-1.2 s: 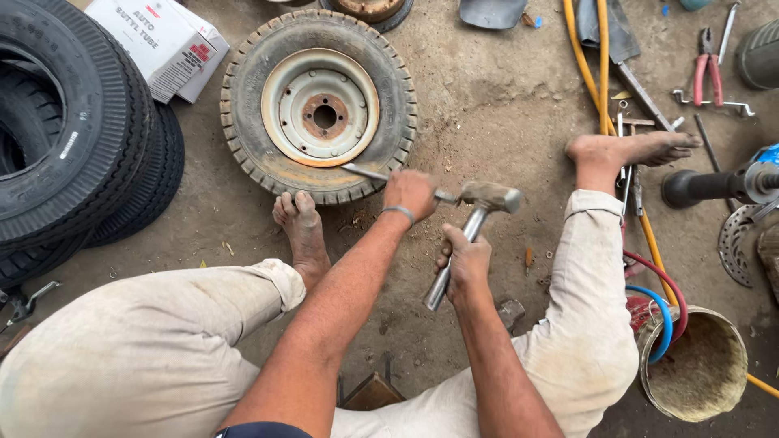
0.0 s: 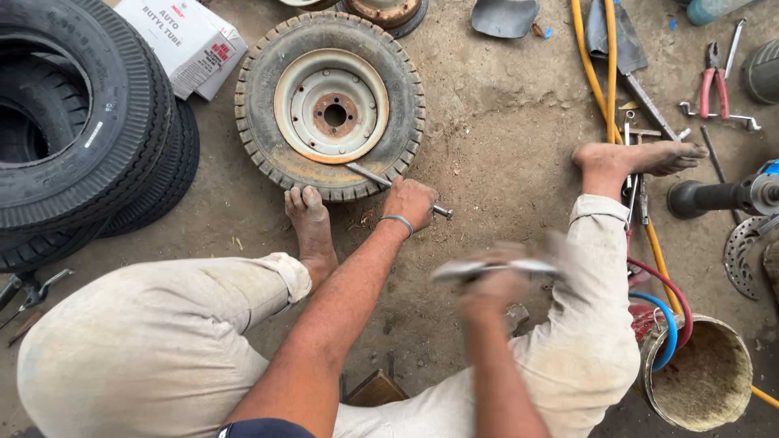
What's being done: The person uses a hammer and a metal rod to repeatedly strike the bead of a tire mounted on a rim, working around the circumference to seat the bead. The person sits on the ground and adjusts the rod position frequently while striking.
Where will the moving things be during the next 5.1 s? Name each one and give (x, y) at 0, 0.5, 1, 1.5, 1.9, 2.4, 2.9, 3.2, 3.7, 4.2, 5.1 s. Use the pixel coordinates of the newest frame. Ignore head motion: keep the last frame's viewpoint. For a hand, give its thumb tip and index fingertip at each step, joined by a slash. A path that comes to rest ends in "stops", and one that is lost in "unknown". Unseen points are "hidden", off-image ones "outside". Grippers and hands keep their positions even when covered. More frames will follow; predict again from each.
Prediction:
steel-handled hammer: (511, 268) (492, 246) (581, 252) (470, 230) (686, 286) (523, 233) (449, 232) (591, 254) (466, 244) (515, 250) (597, 260)
metal rod: (399, 190) (383, 185) (417, 163) (406, 179) (406, 180) (392, 185) (382, 188) (383, 189) (376, 189) (406, 164) (405, 187)
left hand: (421, 206)/(422, 208) (375, 195)/(358, 143) (408, 174)/(379, 131) (434, 187)/(432, 187) (435, 190)/(435, 192) (425, 202)/(426, 203) (415, 206)/(417, 207) (414, 208)/(416, 208) (382, 200)/(388, 163) (404, 174)/(368, 135) (437, 201)/(440, 199)
right hand: (507, 240)/(505, 248) (488, 227)/(485, 246) (581, 236)/(568, 252) (444, 225)/(450, 236) (691, 246)/(662, 260) (520, 240)/(510, 249) (429, 233)/(433, 251) (605, 237)/(573, 243) (467, 223)/(460, 242) (526, 229)/(511, 246) (616, 246)/(599, 260)

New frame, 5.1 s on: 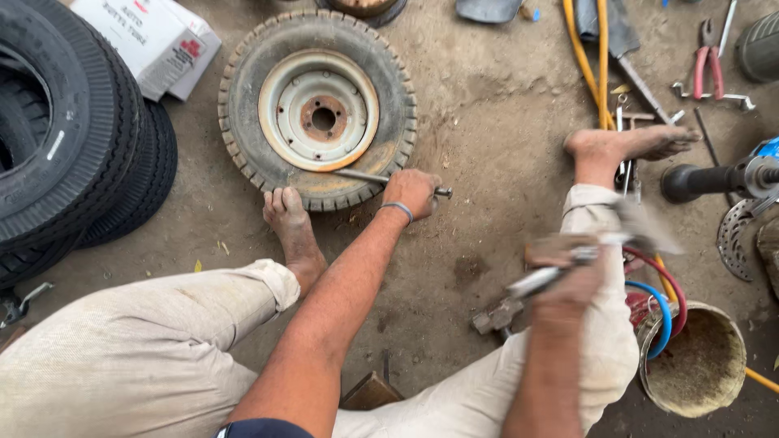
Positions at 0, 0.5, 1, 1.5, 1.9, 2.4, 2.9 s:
steel-handled hammer: (590, 252) (466, 247) (443, 240) (499, 242) (585, 247) (628, 263) (613, 267)
metal rod: (393, 181) (383, 184) (379, 184) (375, 181) (415, 129) (417, 172) (418, 146)
left hand: (426, 195)/(430, 192) (419, 202)/(427, 197) (417, 202)/(424, 198) (365, 198)/(339, 144) (424, 151)/(414, 99) (456, 170)/(444, 170) (472, 136)/(456, 133)
right hand: (609, 236)/(592, 252) (466, 229)/(463, 249) (428, 229)/(438, 240) (496, 218)/(490, 239) (579, 230)/(565, 246) (639, 250)/(609, 255) (620, 249)/(595, 255)

